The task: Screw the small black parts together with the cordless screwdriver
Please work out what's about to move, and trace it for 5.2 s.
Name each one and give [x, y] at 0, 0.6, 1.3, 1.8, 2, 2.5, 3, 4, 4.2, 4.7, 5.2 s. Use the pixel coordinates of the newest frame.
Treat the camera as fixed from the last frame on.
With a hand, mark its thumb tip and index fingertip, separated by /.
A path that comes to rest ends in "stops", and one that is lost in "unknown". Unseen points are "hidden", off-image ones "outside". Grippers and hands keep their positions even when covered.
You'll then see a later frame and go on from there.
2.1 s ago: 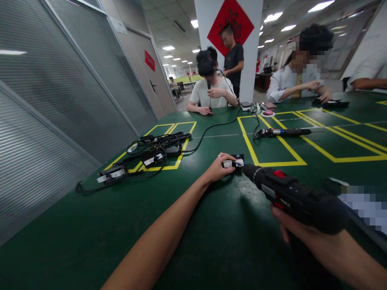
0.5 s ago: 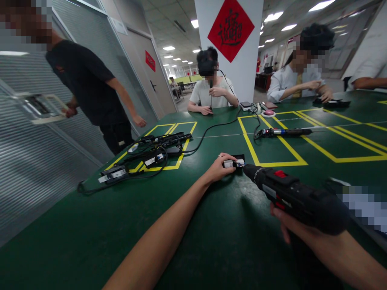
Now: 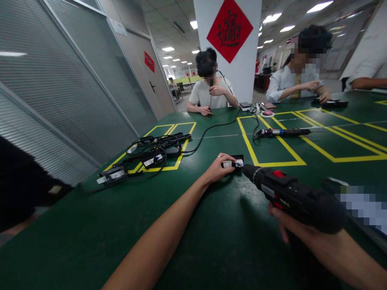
right hand: [272, 207]/[270, 196] [274, 207]/[271, 195] [274, 208]/[271, 199] [274, 208]/[271, 212] [274, 209]/[270, 211] [274, 209]/[270, 212] [275, 210]/[283, 232] [273, 211]/[279, 230] [273, 210]/[274, 221] [274, 209]/[272, 203] [274, 210]/[281, 225]

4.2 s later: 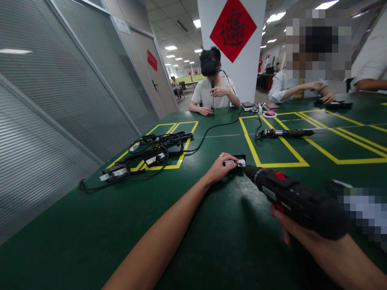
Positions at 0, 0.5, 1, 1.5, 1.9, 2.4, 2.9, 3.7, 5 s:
right hand: [275, 210]/[276, 221] [275, 210]/[274, 204] [276, 211]/[283, 226] [276, 209]/[285, 231] [276, 210]/[285, 234] [276, 211]/[290, 239] [275, 211]/[279, 225] [277, 210]/[282, 228] [277, 210]/[277, 181]

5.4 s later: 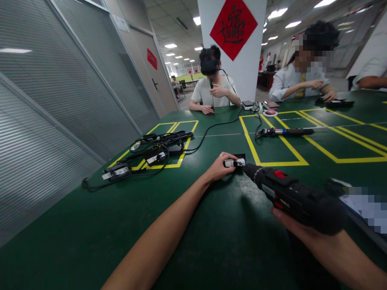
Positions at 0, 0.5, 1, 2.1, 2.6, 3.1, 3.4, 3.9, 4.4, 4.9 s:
right hand: [275, 209]/[276, 181] [277, 209]/[274, 194] [277, 209]/[276, 191] [276, 207]/[277, 181] [275, 208]/[272, 180] [277, 209]/[278, 179] [279, 208]/[277, 181] [277, 209]/[277, 180] [277, 209]/[275, 180] [277, 212]/[275, 184]

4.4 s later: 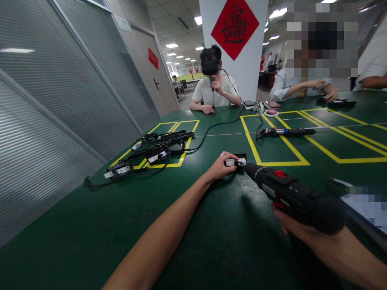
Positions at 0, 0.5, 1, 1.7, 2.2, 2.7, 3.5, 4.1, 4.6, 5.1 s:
right hand: [277, 208]/[276, 179] [278, 211]/[276, 184] [278, 209]/[276, 195] [275, 207]/[275, 188] [278, 208]/[277, 181] [279, 210]/[282, 178] [277, 208]/[275, 195] unknown

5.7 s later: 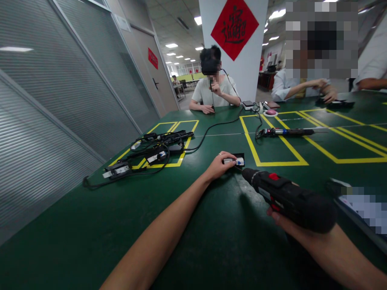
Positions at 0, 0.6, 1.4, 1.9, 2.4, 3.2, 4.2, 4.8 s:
right hand: [274, 211]/[275, 180] [273, 211]/[275, 183] [270, 214]/[269, 216] [268, 216]/[263, 204] [275, 217]/[270, 219] [267, 215]/[268, 217] [263, 209]/[262, 215] [264, 208]/[259, 207]

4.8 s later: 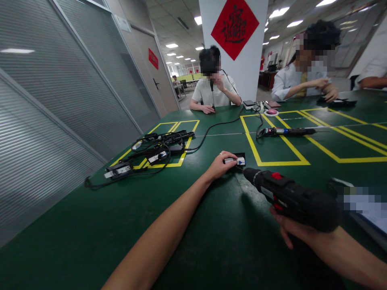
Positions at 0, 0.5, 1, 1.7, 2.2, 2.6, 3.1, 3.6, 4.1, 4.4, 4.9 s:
right hand: [265, 208]/[260, 206] [266, 214]/[271, 218] unknown

